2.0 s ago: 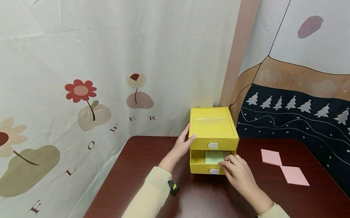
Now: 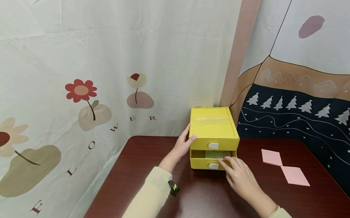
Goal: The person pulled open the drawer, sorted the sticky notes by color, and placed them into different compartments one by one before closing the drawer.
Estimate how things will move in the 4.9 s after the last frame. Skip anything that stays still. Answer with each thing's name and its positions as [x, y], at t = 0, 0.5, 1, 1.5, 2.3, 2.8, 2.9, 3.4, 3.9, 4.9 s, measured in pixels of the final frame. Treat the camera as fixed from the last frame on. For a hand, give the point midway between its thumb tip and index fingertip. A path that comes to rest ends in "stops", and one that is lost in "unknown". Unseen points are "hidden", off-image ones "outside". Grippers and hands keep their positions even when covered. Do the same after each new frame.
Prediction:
yellow drawer with white tab handle: [212, 163] [212, 163] [212, 161] [212, 157] stops
right hand: [219, 166] [219, 167] [218, 165] [217, 162] [217, 161] [216, 162] [215, 163] [210, 171] [206, 173] [208, 176]

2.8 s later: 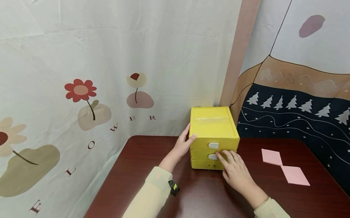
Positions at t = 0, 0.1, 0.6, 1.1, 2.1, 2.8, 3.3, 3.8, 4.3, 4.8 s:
yellow drawer with wire loop handle: [213, 165] [213, 165] [213, 165] [213, 165] [213, 167] [213, 169] [213, 170] [213, 172] [213, 173] [214, 175]
right hand: [216, 162] [215, 163] [210, 171] [206, 173] [208, 176] [208, 178] [209, 181] [210, 185] [210, 187] [210, 190]

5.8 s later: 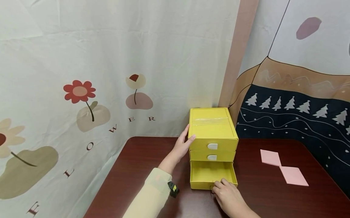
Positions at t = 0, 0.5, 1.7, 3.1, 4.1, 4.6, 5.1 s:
right hand: [210, 195] [210, 195] [241, 170] [277, 166] [288, 178] [290, 180] [291, 178]

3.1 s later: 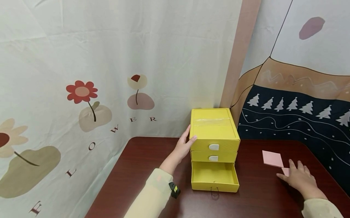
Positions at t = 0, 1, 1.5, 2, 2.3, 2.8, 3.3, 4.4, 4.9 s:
pink sticky note pad: [294, 176] [295, 176] [295, 177] [294, 175] [294, 174] [294, 174] [291, 173] [286, 171] [280, 170]
right hand: [280, 167] [290, 180] [292, 182] [293, 179] [293, 178] [293, 176] [294, 169] [285, 170] [279, 171]

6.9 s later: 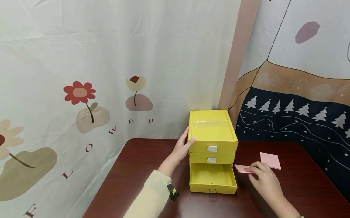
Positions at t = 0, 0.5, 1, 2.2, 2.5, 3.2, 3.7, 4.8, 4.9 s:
pink sticky note pad: [245, 170] [240, 170] [230, 173] [221, 172] stops
right hand: [244, 173] [238, 174] [229, 177] [219, 175] stops

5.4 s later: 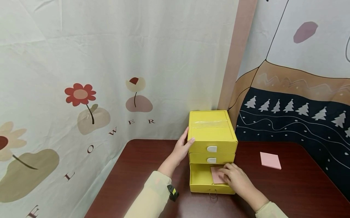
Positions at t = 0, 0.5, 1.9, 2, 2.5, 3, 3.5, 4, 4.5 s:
right hand: [215, 174] [218, 174] [248, 161] [250, 160] [256, 156] [262, 158] [265, 161] [266, 161] [267, 164]

